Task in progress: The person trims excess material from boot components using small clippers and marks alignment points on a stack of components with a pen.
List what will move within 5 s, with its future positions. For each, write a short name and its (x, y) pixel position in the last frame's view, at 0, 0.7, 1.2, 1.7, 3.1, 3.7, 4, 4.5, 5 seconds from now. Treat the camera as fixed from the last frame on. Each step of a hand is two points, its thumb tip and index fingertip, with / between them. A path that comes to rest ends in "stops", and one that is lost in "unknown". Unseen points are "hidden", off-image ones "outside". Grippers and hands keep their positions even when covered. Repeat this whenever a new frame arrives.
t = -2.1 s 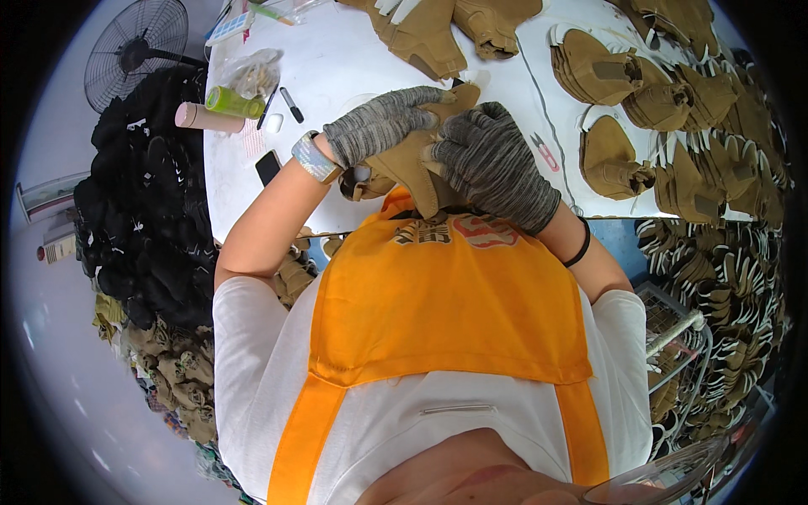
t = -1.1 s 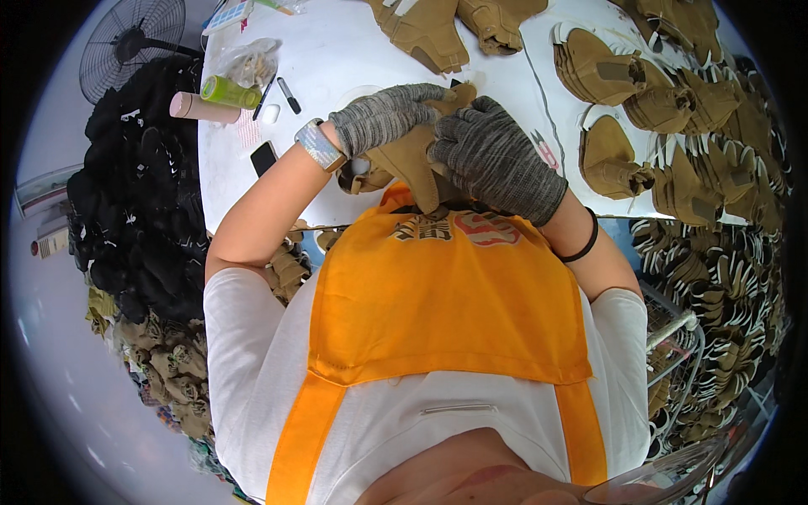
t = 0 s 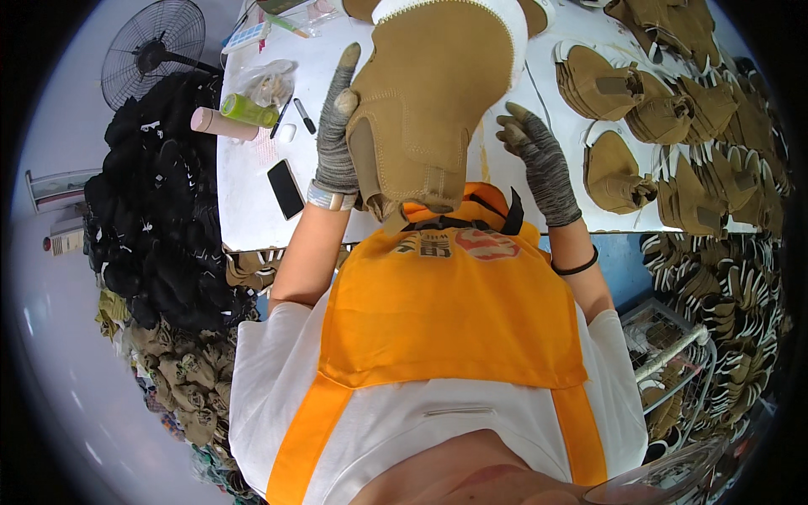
tan suede boot upper: (429, 101) (379, 114) (333, 147) (378, 171) (378, 158) (380, 156) (380, 156) (389, 165) (389, 165)
left hand: (349, 96)/(362, 54) (388, 146)/(367, 111) (293, 169)/(304, 154) (343, 187)/(350, 177) (378, 180)/(370, 166) (377, 177)/(369, 165) (375, 178)/(368, 166) (372, 105)/(366, 93) (398, 39)/(397, 44)
right hand: (509, 132)/(508, 112) (482, 134)/(471, 115) (371, 129)/(371, 138) (404, 172)/(407, 172) (445, 92)/(449, 95) (448, 98)/(447, 98) (438, 96)/(444, 99) (450, 75)/(465, 93) (442, 73)/(452, 83)

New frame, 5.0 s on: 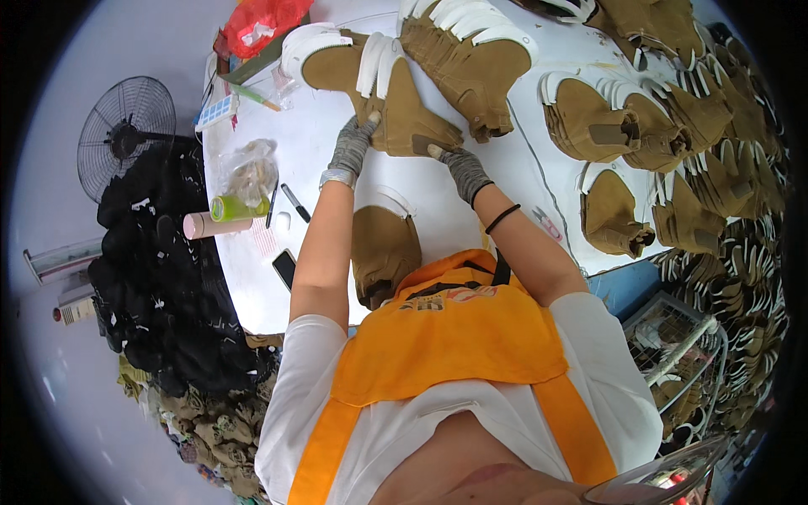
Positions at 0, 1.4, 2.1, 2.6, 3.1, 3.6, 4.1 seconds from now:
tan suede boot upper: (407, 116) (386, 206) (364, 200) (370, 161) (342, 194) (344, 174) (351, 147)
left hand: (377, 112)/(375, 113) (352, 241)/(363, 180) (344, 244)/(333, 181) (313, 194)/(333, 167) (321, 253)/(295, 197) (313, 220)/(331, 179) (356, 209)/(264, 202)
right hand: (429, 146)/(440, 147) (481, 300)/(479, 274) (471, 312)/(473, 308) (540, 254)/(547, 233) (451, 280)/(456, 248) (481, 256)/(462, 239) (518, 245)/(502, 225)

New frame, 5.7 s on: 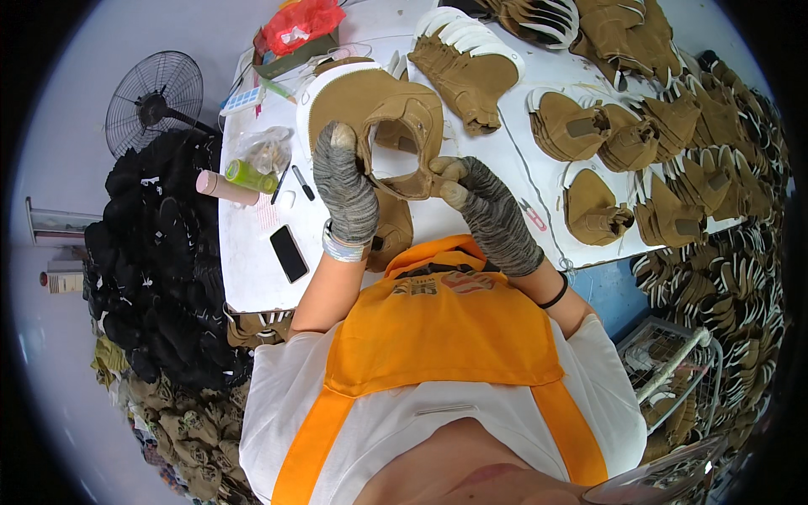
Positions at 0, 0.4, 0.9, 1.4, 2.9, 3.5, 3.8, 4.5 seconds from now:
tan suede boot upper: (376, 126) (398, 134) (403, 164) (455, 127) (439, 131) (439, 171) (438, 163) (433, 192)
small pink thread clippers: (533, 215) (533, 215) hidden hidden hidden (528, 210) (531, 204) (450, 176)
left hand: (340, 136)/(353, 119) (311, 137)/(334, 122) (316, 144)/(333, 136) (412, 165)/(405, 140) (426, 185)/(412, 159) (420, 188)/(415, 165) (418, 179)/(412, 156) (411, 184)/(419, 173)
right hand: (447, 191)/(442, 178) (428, 206)/(426, 179) (455, 152)/(449, 141) (464, 158)/(469, 125) (445, 200)/(452, 179) (532, 212)/(538, 207) (529, 187)/(529, 191) (459, 184)/(450, 158)

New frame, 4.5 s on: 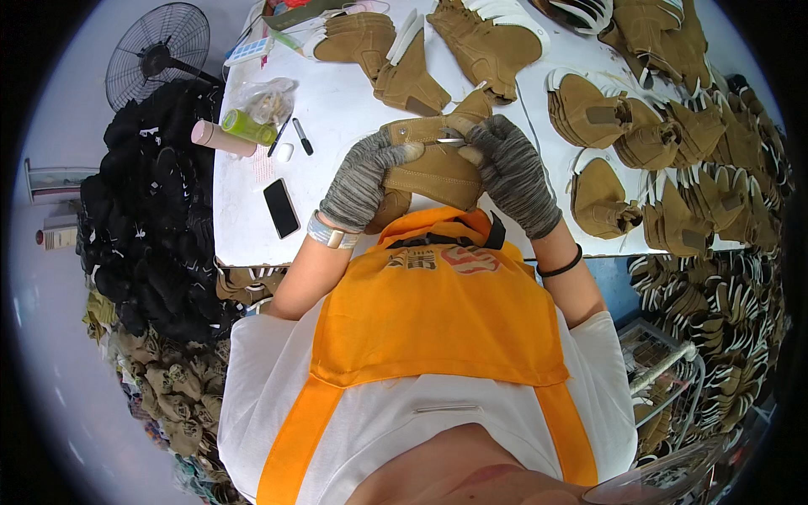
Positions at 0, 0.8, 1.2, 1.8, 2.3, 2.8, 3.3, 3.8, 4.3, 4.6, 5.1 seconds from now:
tan suede boot upper: (437, 157) (435, 166) (431, 162) (430, 161) (435, 162) (432, 123) (433, 99) (432, 99) (422, 92) (432, 94) (434, 94)
small pink thread clippers: (457, 141) (432, 149) (411, 143) (425, 138) (447, 135) (524, 181) (512, 172) (521, 179) stops
left hand: (413, 146)/(423, 135) (395, 135)/(417, 135) (393, 130)/(412, 132) (392, 128)/(411, 130) (396, 132)/(411, 134) (349, 108)/(396, 113) (407, 139)/(403, 105) (420, 148)/(407, 118) (420, 162)/(414, 139) (423, 155)/(416, 130) (430, 164)/(419, 141)
right hand: (466, 151)/(459, 122) (475, 167)/(460, 137) (472, 171)/(451, 135) (471, 173)/(445, 134) (474, 160)/(455, 130) (527, 186)/(530, 173) (510, 178)/(514, 175) (517, 144)/(519, 134) (437, 150)/(441, 132) (440, 158)/(452, 138) (436, 156)/(448, 140)

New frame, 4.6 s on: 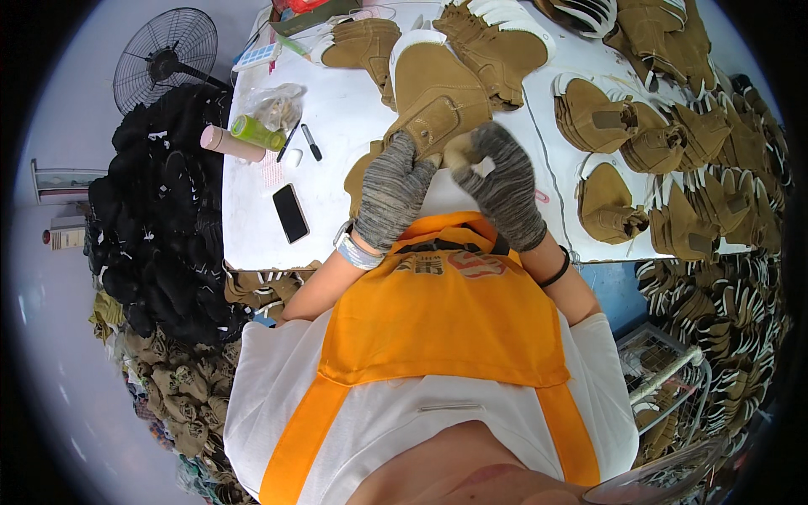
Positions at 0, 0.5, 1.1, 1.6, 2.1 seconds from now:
tan suede boot upper: (439, 101) (441, 102) (456, 137) (465, 138) (458, 130)
small pink thread clippers: (540, 196) (540, 196) (525, 187) (519, 132) (459, 157)
left hand: (431, 162)/(424, 137) (438, 170)/(427, 148) (433, 160)/(425, 129) (441, 163)/(437, 136) (424, 181)/(434, 153)
right hand: (447, 165)/(460, 145) (444, 163)/(455, 148) (525, 190)/(531, 176) (512, 148)/(511, 120) (460, 171)/(462, 125)

